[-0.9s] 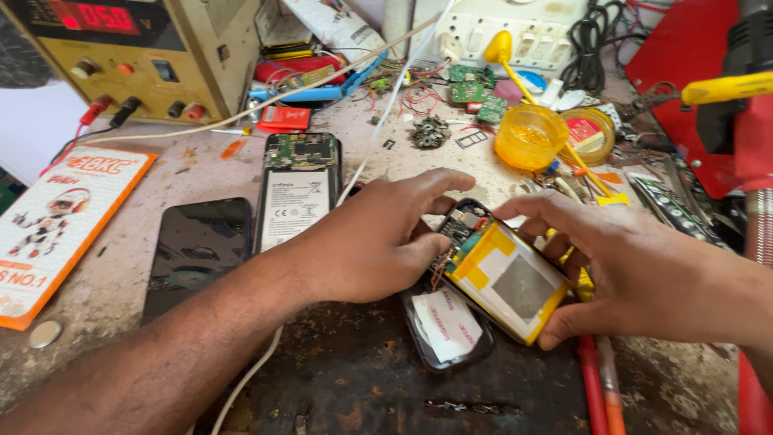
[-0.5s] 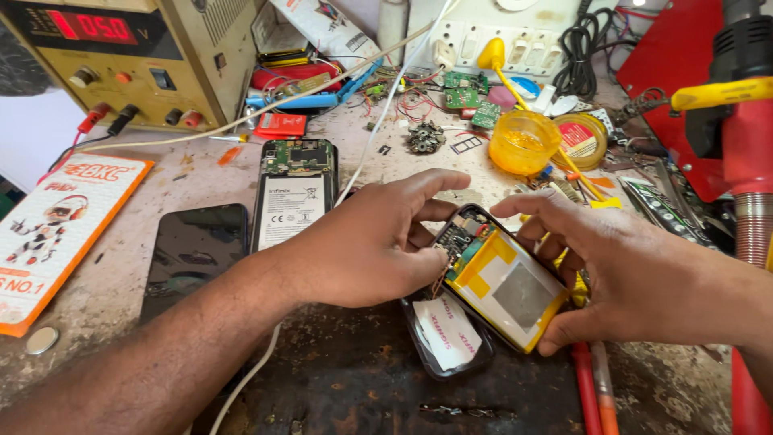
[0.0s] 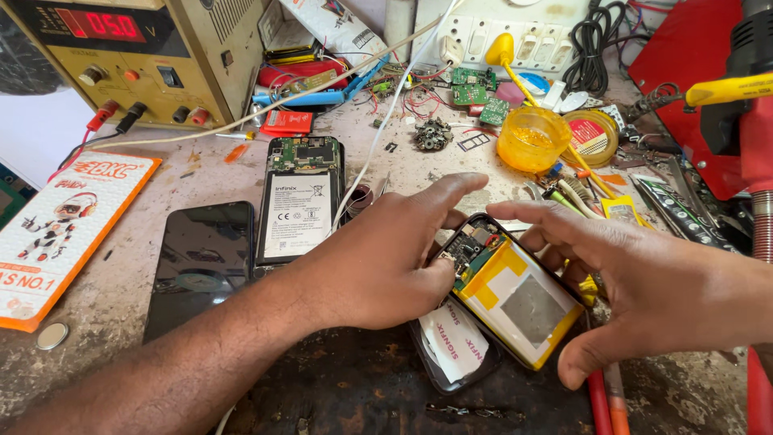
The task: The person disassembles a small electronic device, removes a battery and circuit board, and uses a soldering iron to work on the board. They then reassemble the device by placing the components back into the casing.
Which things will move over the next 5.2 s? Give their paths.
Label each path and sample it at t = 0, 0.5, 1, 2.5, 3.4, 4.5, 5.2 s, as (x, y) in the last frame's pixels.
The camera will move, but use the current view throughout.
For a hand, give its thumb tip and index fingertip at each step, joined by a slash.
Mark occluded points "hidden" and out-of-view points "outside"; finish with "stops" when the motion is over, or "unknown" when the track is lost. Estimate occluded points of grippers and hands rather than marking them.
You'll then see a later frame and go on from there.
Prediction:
open power bank casing with yellow-taped battery and circuit board: (511, 292) (516, 284) (516, 286) (506, 286) (503, 294) (495, 339) (453, 326)
dark power bank cover with white sticker inside: (453, 346) (453, 346) (453, 346) (453, 346) (453, 323) (439, 290) (423, 250)
left hand: (447, 264)/(487, 168) (457, 260)/(485, 178) (457, 263)/(484, 190) (417, 265)/(459, 161) (409, 306)/(419, 266) (451, 223)/(437, 243) (430, 286)/(433, 185)
right hand: (556, 355)/(500, 206) (522, 272)/(493, 217) (636, 238)/(632, 215) (502, 350)/(504, 220) (489, 358)/(494, 225) (495, 396)/(497, 240) (484, 417)/(486, 229)

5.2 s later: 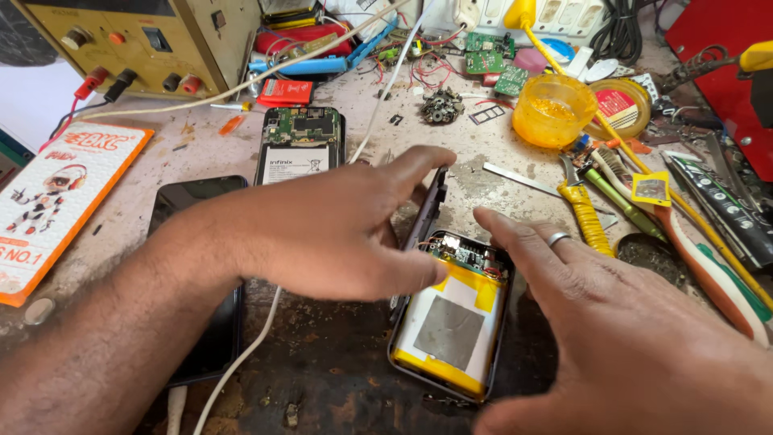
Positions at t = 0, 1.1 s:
dark power bank cover with white sticker inside: (422, 230) (446, 208)
left hand: (426, 270)/(435, 156) (458, 328)/(384, 255)
right hand: (482, 415)/(494, 208) (722, 162)/(723, 152)

